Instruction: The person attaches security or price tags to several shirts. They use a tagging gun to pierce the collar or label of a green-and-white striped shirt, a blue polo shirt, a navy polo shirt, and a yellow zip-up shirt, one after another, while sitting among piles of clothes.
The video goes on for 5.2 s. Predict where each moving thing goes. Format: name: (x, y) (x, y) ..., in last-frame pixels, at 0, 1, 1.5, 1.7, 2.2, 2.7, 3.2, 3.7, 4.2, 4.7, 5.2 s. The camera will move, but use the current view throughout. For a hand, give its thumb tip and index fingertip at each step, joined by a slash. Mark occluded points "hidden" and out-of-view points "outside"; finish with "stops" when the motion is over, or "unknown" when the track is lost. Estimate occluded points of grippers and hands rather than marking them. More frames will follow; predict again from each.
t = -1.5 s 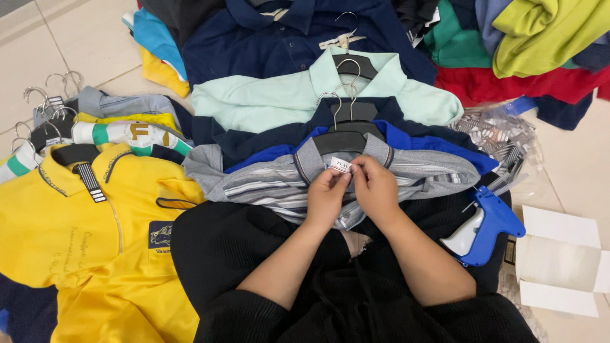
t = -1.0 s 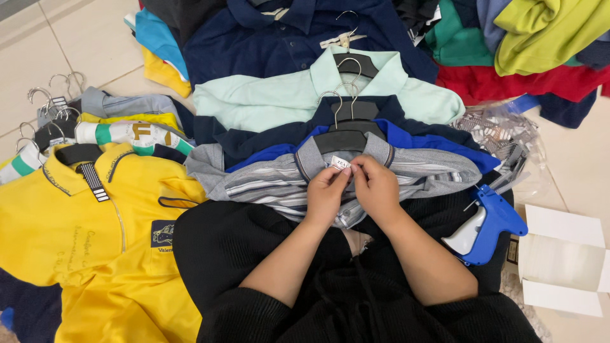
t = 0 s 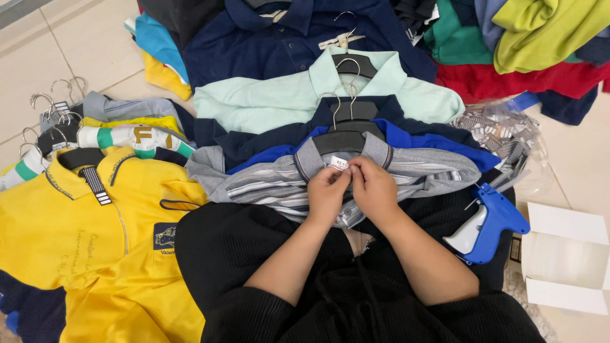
grey striped polo shirt on hanger: (295, 183) (298, 182) (304, 175) (319, 178) (344, 180) (339, 180) (308, 182) (297, 184) (301, 180) (311, 188) (301, 185)
black-and-white striped tag: hidden hidden hidden hidden hidden hidden (475, 231) (344, 177) (341, 184) stops
left hand: (351, 170)/(351, 171) (346, 177)/(347, 166) (345, 169)/(347, 167) (342, 170)/(344, 164) (334, 165)/(336, 167) (330, 168)/(332, 168) (340, 167)/(342, 168) (336, 166)/(346, 169) (344, 169)/(344, 169) stops
right hand: (354, 166)/(350, 163) (348, 174)/(342, 168) (353, 180)/(365, 160) (370, 216)/(372, 198) (564, 185)/(561, 181) (532, 179)/(538, 169) (501, 210)/(525, 200) (365, 171)/(365, 166) (345, 218)/(346, 215) (488, 232)/(510, 245) (465, 226)/(479, 223)

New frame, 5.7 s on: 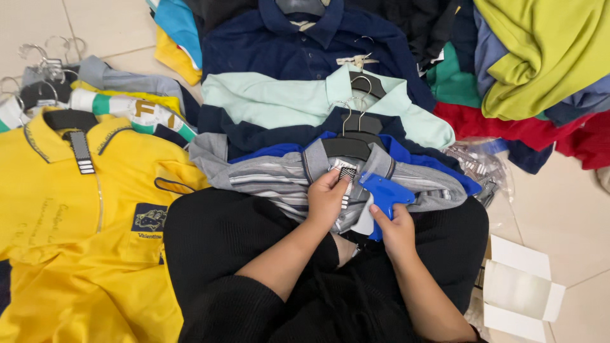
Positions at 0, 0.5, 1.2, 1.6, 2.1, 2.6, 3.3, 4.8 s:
black-and-white striped tag: (345, 187) (346, 182) (349, 187) (358, 188) (360, 189) (360, 192) (357, 192) (349, 188)
blue tagging gun: (381, 198) (379, 197) (384, 183) (388, 171) (382, 172) (382, 171) (381, 173) (421, 199)
right hand: (370, 202)/(378, 208) (366, 206)/(380, 211) (378, 193)/(389, 187) (399, 175)/(403, 164) (391, 179)/(395, 165) (404, 174)/(394, 164) (399, 170)/(389, 163) (422, 222)/(432, 191)

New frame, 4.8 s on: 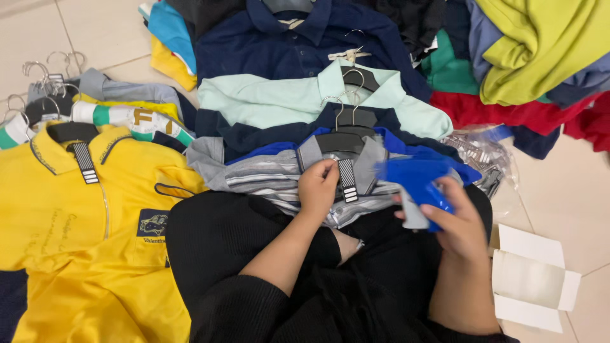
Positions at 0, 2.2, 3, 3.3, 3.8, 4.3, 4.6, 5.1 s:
grey striped polo shirt on hanger: (294, 177) (235, 149) (369, 153) (244, 202) (55, 270) (78, 263) (56, 280) (66, 262)
black-and-white striped tag: (347, 180) (377, 194) (379, 102) (295, 111) (39, 150) (57, 136) stops
left hand: (336, 165)/(339, 164) (69, 197)/(52, 231) (299, 257)/(298, 242) (48, 331)/(37, 332) outside (146, 299)/(97, 295) (93, 315)/(77, 315) outside
right hand: (420, 210)/(429, 178) (489, 219)/(512, 212) (454, 187)/(462, 186) (372, 185)/(382, 172) (143, 153)/(139, 139) (252, 242)/(230, 207) (172, 242)/(157, 240) (148, 317)/(158, 286)

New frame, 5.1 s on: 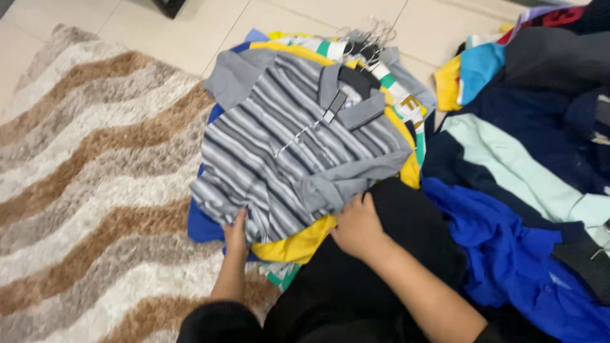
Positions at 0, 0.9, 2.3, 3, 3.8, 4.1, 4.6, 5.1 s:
grey striped polo shirt on hanger: (295, 148) (327, 98) (297, 112) stops
royal blue polo shirt on hanger: (519, 262) (519, 262) (519, 262) (525, 292) (515, 284) (516, 286) (516, 286) (525, 287)
left hand: (244, 205)/(223, 214) (293, 120)/(274, 130) (436, 220)/(432, 198) (508, 280)/(527, 280) (529, 286)/(535, 278) (533, 290)/(540, 279) (535, 287)/(524, 281) (548, 288)/(536, 286)
right hand: (328, 230)/(343, 217) (332, 221)/(343, 210) (471, 258)/(484, 248) outside/(520, 316) (511, 310)/(520, 308) (513, 305)/(516, 305) (519, 300)/(519, 301) (566, 296)/(572, 292)

